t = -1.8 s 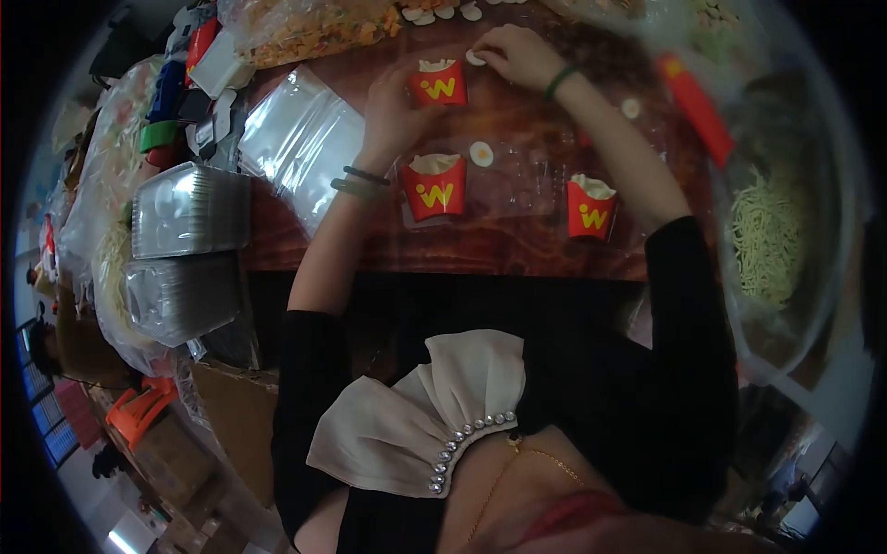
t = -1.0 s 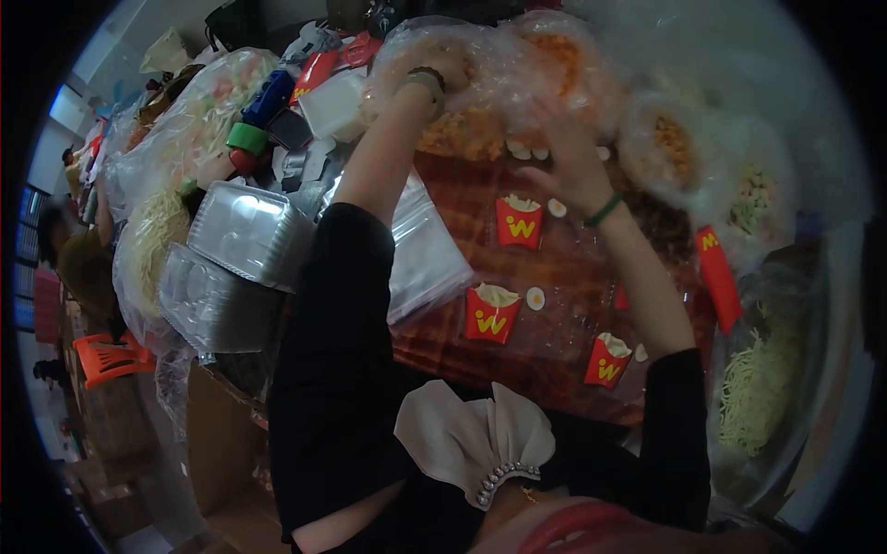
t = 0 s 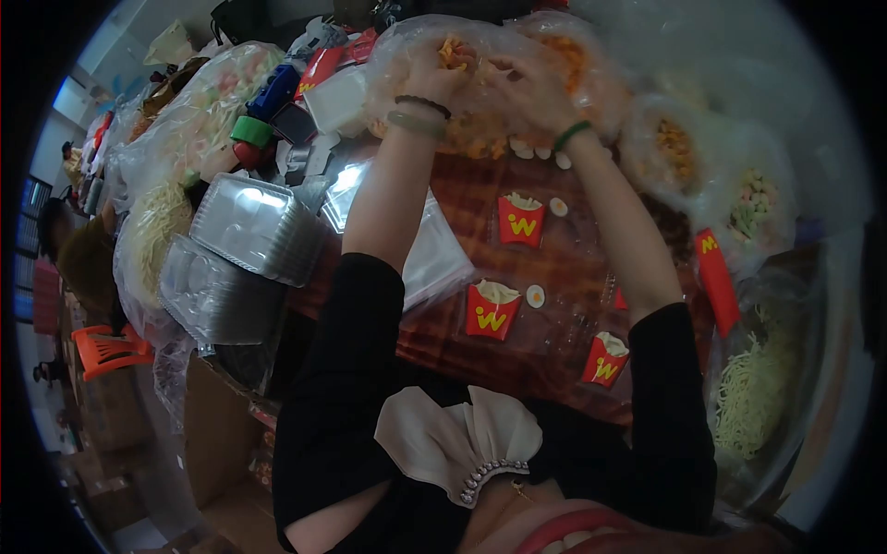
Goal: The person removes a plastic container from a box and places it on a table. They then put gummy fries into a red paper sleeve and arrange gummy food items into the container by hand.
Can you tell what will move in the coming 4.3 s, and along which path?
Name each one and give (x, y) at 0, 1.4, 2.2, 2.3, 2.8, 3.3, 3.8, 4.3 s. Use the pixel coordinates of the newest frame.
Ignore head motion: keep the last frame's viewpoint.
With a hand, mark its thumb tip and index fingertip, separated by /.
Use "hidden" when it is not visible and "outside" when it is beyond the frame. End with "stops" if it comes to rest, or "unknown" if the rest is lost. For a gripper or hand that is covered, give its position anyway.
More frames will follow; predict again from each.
handful of gummy pizza slices: (453, 54) (488, 270) (489, 228) (487, 227) (486, 231) (501, 247) (493, 236) (512, 253)
clear plastic bag of gummy pizza slices: (446, 94) (428, 166) stops
left hand: (444, 39)/(456, 38) (495, 237)/(512, 237) (498, 204)/(507, 203) (496, 205)/(503, 205) (495, 206)/(507, 206) (509, 213)/(523, 211) (507, 210)/(521, 206) (535, 229)/(543, 221)
right hand: (485, 84)/(491, 59) (561, 212)/(558, 200) (559, 232)/(556, 218) (558, 236)/(556, 222) (552, 227)/(555, 218) unknown

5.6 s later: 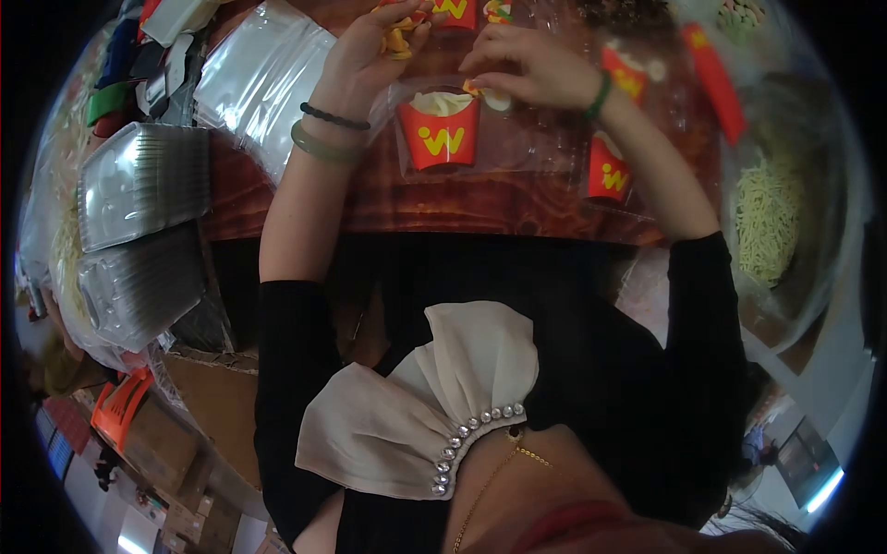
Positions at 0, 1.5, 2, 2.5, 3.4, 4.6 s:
handful of gummy pizza slices: (401, 37) (598, 142) (526, 91) (441, 41) (481, 44) (490, 44)
gummy pizza slice: hidden hidden (530, 55) (523, 27) hidden hidden
left hand: (402, 2)/outside (603, 94)/(637, 109) (520, 38)/(550, 53) (434, 4)/(460, 12) (492, 2)/(511, 7) (492, 1)/(511, 9)
right hand: (480, 80)/(470, 67) (748, 215)/(746, 194) (571, 69)/(568, 55) outside outside outside

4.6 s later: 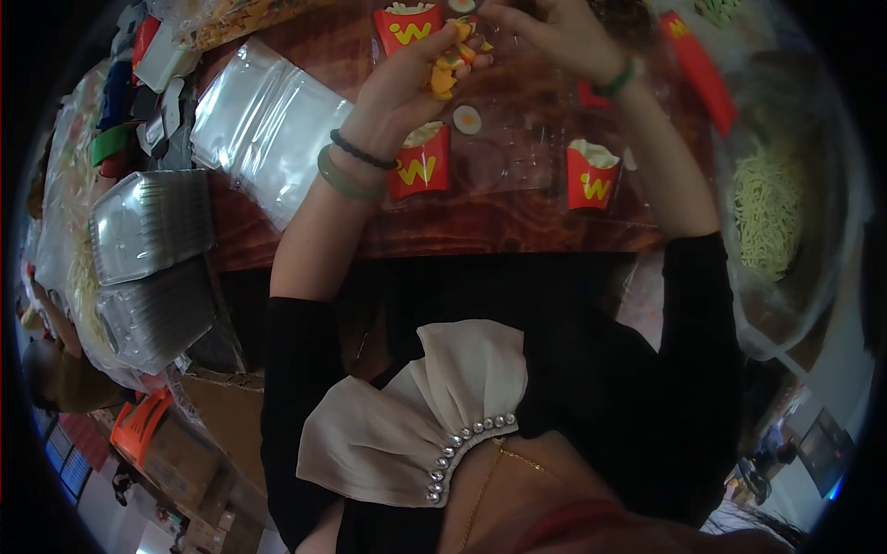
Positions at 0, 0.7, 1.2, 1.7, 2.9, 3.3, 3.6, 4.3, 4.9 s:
handful of gummy pizza slices: (449, 69) (524, 152) (415, 68) (426, 65) (426, 72) (425, 75) (420, 90) (456, 231) (469, 218)
gummy pizza slice: hidden (560, 105) (483, 33) hidden (481, 32) (481, 32) hidden hidden hidden
gummy pizza slice: hidden hidden hidden hidden hidden (434, 42) (427, 51) (493, 143) (470, 144)
left hand: (443, 26)/(466, 29) (544, 97)/(573, 113) (405, 33)/(435, 31) (412, 29)/(442, 28) (417, 33)/(442, 35) (416, 38)/(439, 38) (407, 51)/(433, 44) (445, 189)/(467, 169) (440, 189)/(473, 165)
right hand: (510, 10)/(496, 12) (582, 121)/(567, 100) (480, 24)/(475, 20) (467, 43)/(461, 37) (489, 20)/(483, 12) (484, 30)/(477, 19) (486, 39)/(478, 25) (492, 144)/(494, 128) (482, 181)/(476, 167)

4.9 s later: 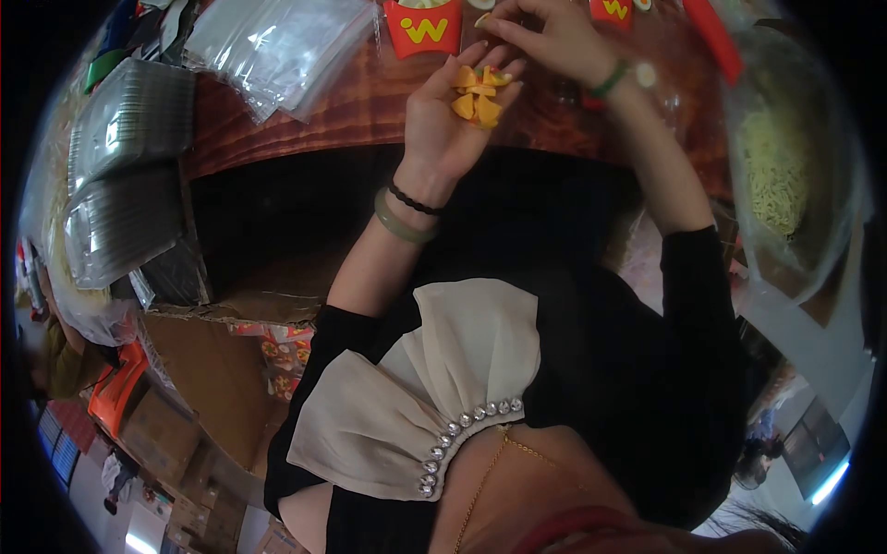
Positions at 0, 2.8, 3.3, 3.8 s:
handful of gummy pizza slices: (478, 96) (457, 85) stops
left hand: (449, 59)/(484, 45) (446, 48)/(459, 30) stops

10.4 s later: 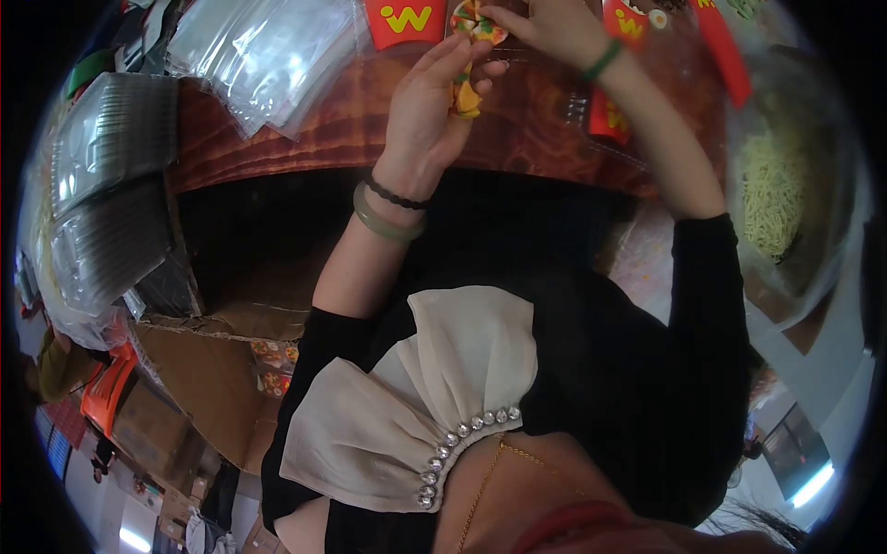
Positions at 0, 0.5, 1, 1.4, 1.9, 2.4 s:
handful of gummy pizza slices: (466, 94) (464, 94) (496, 81) (610, 82) hidden hidden
gummy pizza slice: hidden hidden (505, 91) (682, 55) hidden hidden
left hand: (460, 46)/(468, 33) (459, 46)/(468, 31) (467, 30)/(516, 22) (622, 52)/(635, 61) (622, 9)/(631, 19) (612, 10)/(623, 20)

